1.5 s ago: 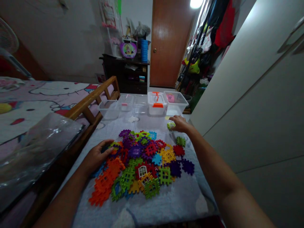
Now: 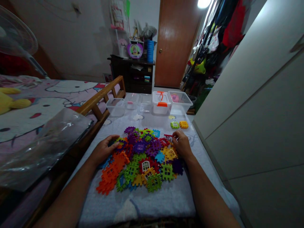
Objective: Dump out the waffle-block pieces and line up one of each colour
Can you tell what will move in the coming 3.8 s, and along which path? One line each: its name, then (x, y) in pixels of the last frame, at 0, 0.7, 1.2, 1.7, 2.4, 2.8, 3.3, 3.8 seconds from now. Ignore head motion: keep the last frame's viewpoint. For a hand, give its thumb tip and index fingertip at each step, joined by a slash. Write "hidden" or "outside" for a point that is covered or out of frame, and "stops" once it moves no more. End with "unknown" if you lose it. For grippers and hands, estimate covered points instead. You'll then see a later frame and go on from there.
right hand: (174, 137)/(173, 138) (171, 145)/(167, 142) (172, 139)/(172, 139) (171, 141)/(172, 133) (171, 142)/(172, 132) (172, 142)/(173, 132) (172, 142)/(174, 138) (172, 142)/(174, 136)

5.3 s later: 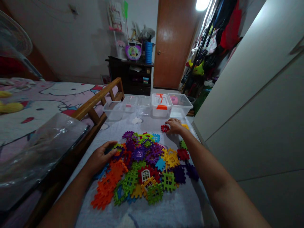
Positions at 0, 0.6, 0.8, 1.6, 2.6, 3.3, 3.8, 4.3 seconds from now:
green waffle piece: hidden hidden hidden hidden (152, 149) (153, 149) (168, 141) (171, 144)
right hand: (168, 133)/(165, 124) (162, 134)/(160, 126) (154, 140)/(151, 136) (161, 151)/(160, 151) (158, 146)/(156, 148) (158, 151)/(155, 148) (173, 141)/(170, 140) (185, 145)/(183, 140)

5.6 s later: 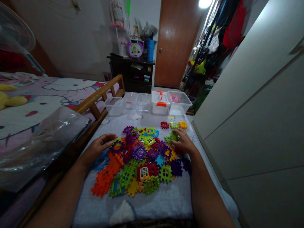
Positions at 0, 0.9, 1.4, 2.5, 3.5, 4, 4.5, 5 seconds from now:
green waffle piece: (169, 140) (168, 140) (168, 140) (154, 125) stops
green waffle piece: (174, 136) (168, 138) (169, 138) (154, 123) stops
left hand: (114, 142)/(115, 137) (115, 142)/(116, 137) (115, 142)/(116, 138) (116, 142)/(117, 138) (116, 143)/(117, 138) (116, 143)/(117, 138) (125, 132)/(127, 130) (134, 131)/(136, 129)
right hand: (172, 141)/(171, 132) (173, 146)/(167, 137) (173, 146)/(166, 137) (156, 129)/(155, 122) (150, 129)/(146, 125) (154, 139)/(151, 136) (168, 140)/(165, 137) (178, 137)/(175, 135)

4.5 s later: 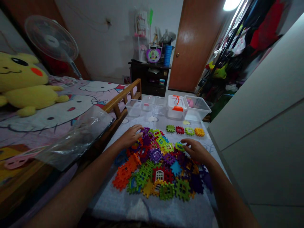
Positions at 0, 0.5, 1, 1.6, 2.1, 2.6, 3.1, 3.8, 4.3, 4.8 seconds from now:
purple waffle piece: (145, 131) (149, 133) (154, 135) (147, 140) (147, 142) (151, 137) hidden hidden (152, 138) (151, 139)
left hand: (143, 133)/(145, 131) (151, 133)/(151, 131) (155, 131)/(157, 130) (152, 148)/(152, 140) (146, 141)/(151, 137) (150, 134)/(151, 131) (159, 142)/(161, 136) (166, 147)/(169, 145) (148, 134)/(151, 135) (145, 145)/(152, 136)
right hand: (183, 146)/(180, 143) (194, 144)/(191, 142) (193, 145)/(191, 142) stops

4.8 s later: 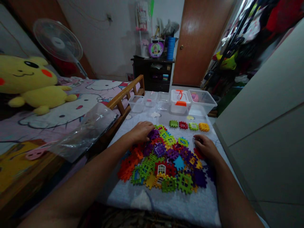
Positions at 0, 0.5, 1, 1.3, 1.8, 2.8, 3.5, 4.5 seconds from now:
purple waffle piece: (154, 134) (154, 134) (155, 133) (161, 121) (165, 120) stops
left hand: (148, 140)/(154, 131) (148, 138)/(154, 132) (150, 138)/(154, 132) (157, 128)/(160, 121) (161, 126)/(163, 121) (161, 125)/(165, 117) (155, 131)/(157, 131) (168, 138)/(171, 135)

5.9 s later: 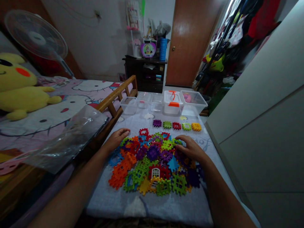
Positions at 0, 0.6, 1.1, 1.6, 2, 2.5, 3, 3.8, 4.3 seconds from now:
lime-green waffle piece: (167, 145) (167, 145) (163, 141) (170, 145) (170, 145) (170, 123) (166, 124) stops
right hand: (177, 145)/(175, 140) (161, 140)/(158, 131) (164, 142)/(161, 142) (169, 151)/(166, 148) (165, 151)/(166, 147) (171, 127)/(170, 118) (168, 128)/(165, 121) (174, 131)/(171, 126) (176, 146)/(176, 140)

